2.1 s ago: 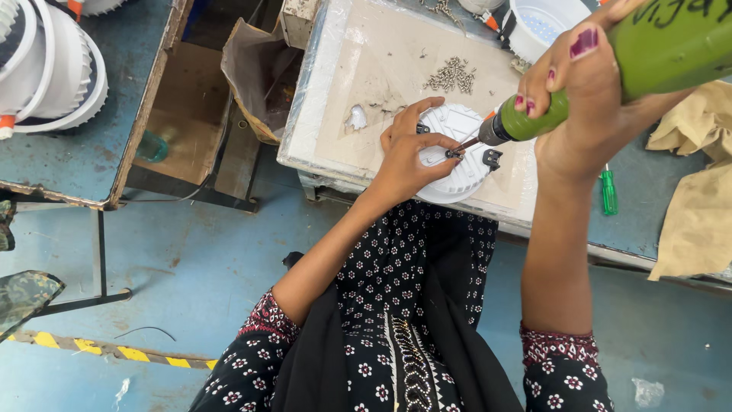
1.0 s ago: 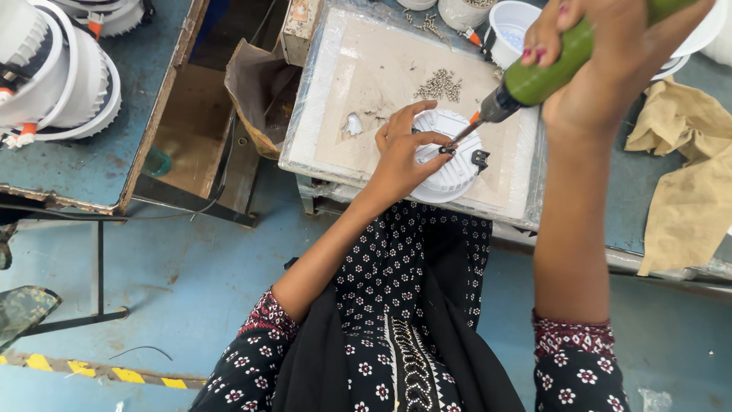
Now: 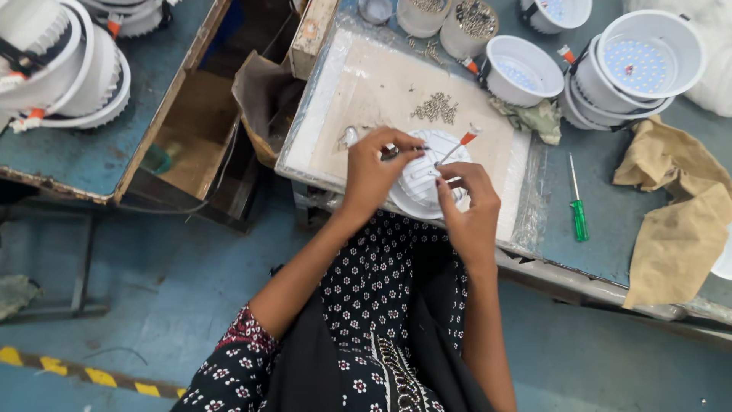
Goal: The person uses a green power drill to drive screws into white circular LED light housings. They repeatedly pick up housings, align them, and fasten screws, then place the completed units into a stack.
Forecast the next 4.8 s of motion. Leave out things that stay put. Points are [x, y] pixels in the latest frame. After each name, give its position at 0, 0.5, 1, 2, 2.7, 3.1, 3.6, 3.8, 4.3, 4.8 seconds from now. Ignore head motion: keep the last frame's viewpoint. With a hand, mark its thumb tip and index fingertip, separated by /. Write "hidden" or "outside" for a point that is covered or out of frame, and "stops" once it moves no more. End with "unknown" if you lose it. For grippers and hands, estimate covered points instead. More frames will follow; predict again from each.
small black cable clamp: [419, 149] [379, 132] [396, 138] [468, 121] [502, 143] [516, 158] [508, 147] [509, 167] hidden hidden
left hand: [420, 154]/[419, 143] [375, 142]/[374, 134] [394, 143]/[392, 136] [465, 134]/[463, 119] [494, 155]/[495, 146] [505, 176]/[506, 167] [499, 183]/[504, 175] [503, 177]/[507, 167] [498, 171]/[502, 164] [476, 190]/[479, 186]
right hand: [438, 182]/[443, 168] [498, 121]/[495, 114] [457, 104]/[457, 97] [530, 143]/[530, 139] [508, 151]/[519, 142] [527, 160]/[527, 155] [516, 148]/[520, 148] [505, 150]/[509, 149] [489, 147]/[492, 143] [488, 187]/[492, 179]

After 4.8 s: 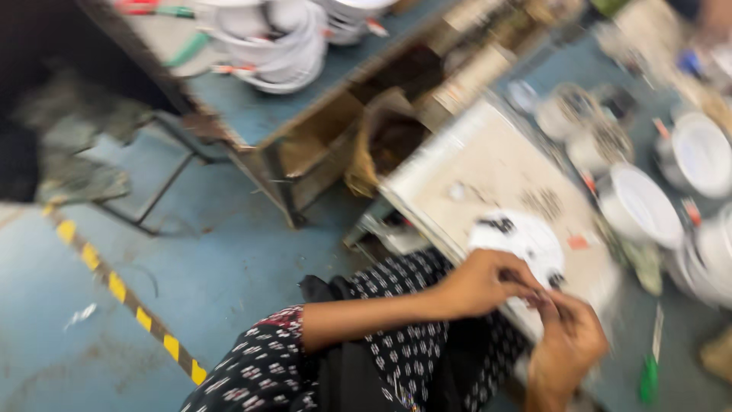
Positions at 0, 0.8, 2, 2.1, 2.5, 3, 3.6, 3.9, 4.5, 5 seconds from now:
white round LED housing: [517, 254] [533, 248] [537, 237] [534, 237] [531, 235] [532, 233] [531, 242] stops
small black cable clamp: hidden hidden [583, 265] [575, 253] [526, 243] [521, 238] [520, 242] [523, 239] [523, 241] [519, 245]
left hand: [533, 295]/[537, 293] [515, 258]/[534, 232] [489, 265]/[509, 255] [489, 266]/[505, 257] [486, 265]/[503, 258] [490, 264]/[504, 257] [510, 238]/[516, 234] [512, 240]/[516, 233] [510, 243]/[519, 237] [507, 245]/[517, 239]
right hand: [543, 296]/[550, 291] [547, 256]/[562, 241] [581, 269]/[587, 263] [574, 261]/[579, 253] [528, 251]/[533, 240] [529, 254]/[528, 242] [532, 257]/[528, 247] [533, 257]/[527, 248] [528, 262]/[524, 250] outside

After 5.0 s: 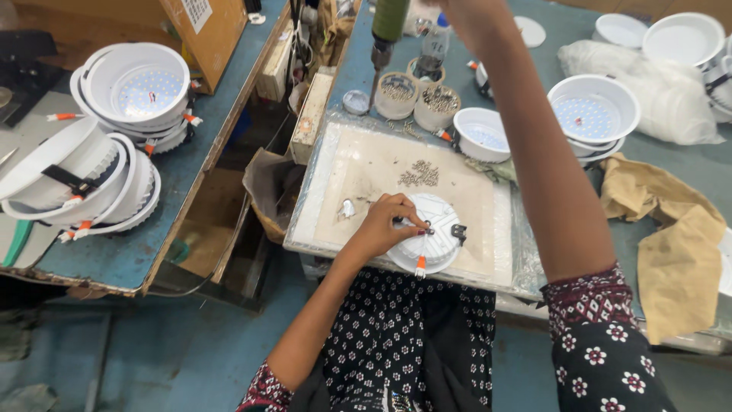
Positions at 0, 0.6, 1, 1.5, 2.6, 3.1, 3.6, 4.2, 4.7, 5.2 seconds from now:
green electric screwdriver: [390, 17] [557, 131] [538, 139] [529, 143] [526, 137] [515, 138] [519, 152] [536, 147] [540, 152] [525, 149]
left hand: [420, 235]/[424, 226] [417, 235]/[421, 225] [418, 234]/[422, 223] [418, 233]/[422, 224] [416, 235]/[420, 225] [416, 235]/[418, 225] [409, 228]/[417, 216] [408, 205]/[422, 191] stops
right hand: outside [620, 170]/[524, 138] [591, 182]/[506, 148] [582, 177]/[502, 149] [586, 176]/[495, 148] [576, 172]/[498, 146] [479, 154]/[501, 140] [496, 142]/[513, 137] [506, 147]/[527, 144] [486, 154]/[506, 142]

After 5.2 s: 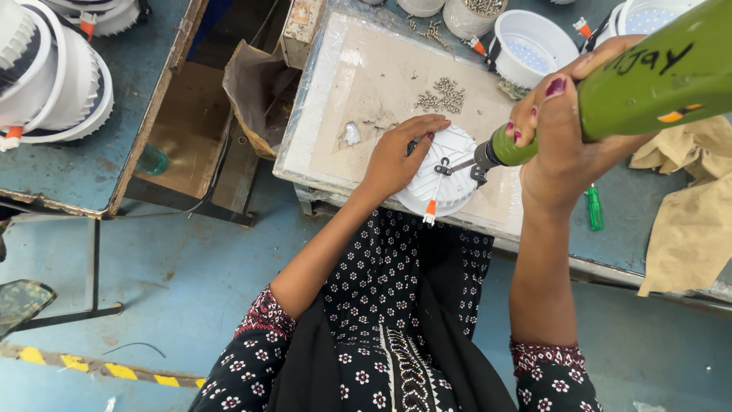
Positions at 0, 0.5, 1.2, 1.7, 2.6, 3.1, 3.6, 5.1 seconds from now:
green electric screwdriver: [629, 86] [634, 56] [630, 63] [607, 77] [636, 64] [634, 70] [620, 77] [649, 65]
right hand: [563, 87]/[600, 71] [558, 78]/[592, 56] [563, 70]/[596, 50] [527, 82]/[561, 66] [574, 67]/[595, 55] [569, 79]/[590, 67] [552, 64]/[594, 62] [584, 84]/[605, 65]

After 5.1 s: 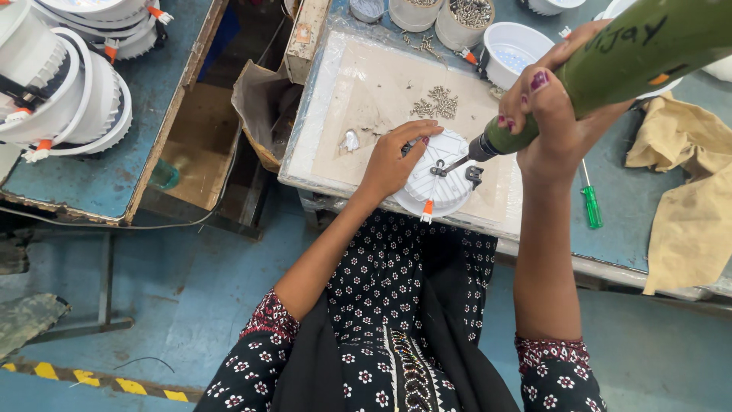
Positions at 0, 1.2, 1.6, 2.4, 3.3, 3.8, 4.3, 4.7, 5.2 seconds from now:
green electric screwdriver: [612, 63] [600, 85] [589, 100] [502, 3] outside outside outside outside hidden
white round LED housing: [432, 172] [436, 169] [436, 171] [445, 170] outside outside outside stops
white round LED housing: hidden hidden hidden [673, 32] [673, 32] [673, 32] [657, 34] [699, 14] [477, 153]
left hand: [423, 143]/[438, 131] [422, 141]/[438, 128] [424, 142]/[440, 130] [440, 178]/[453, 171] [428, 72]/[426, 60] [446, 72]/[450, 73] [412, 73]/[418, 72] [418, 85]/[420, 80] [423, 146]/[432, 117]
right hand: [542, 77]/[561, 60] [534, 87]/[553, 67] [505, 103]/[532, 78] [572, 13]/[580, 1] outside outside [658, 15]/outside outside [521, 143]/[527, 134]

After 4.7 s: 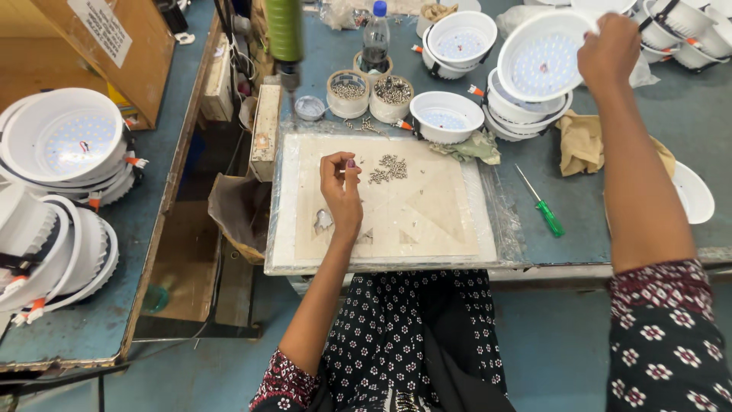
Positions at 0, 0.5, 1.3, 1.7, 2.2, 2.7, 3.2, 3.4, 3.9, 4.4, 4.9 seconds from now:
white round LED housing: [548, 55] [407, 211] [385, 226] [380, 237] [376, 241] [378, 243] [382, 242] stops
left hand: [351, 162]/[352, 157] [370, 210]/[372, 183] [357, 217]/[354, 203] [357, 214]/[357, 209] [362, 213]/[352, 216] [355, 227]/[353, 214] [363, 221]/[357, 219] [366, 220]/[356, 220] [363, 224]/[354, 223] stops
right hand: [590, 37]/[597, 32] [448, 187]/[451, 178] [408, 229]/[414, 197] [402, 244]/[414, 205] [394, 250]/[404, 221] [402, 247]/[408, 224] [397, 255]/[406, 226] stops

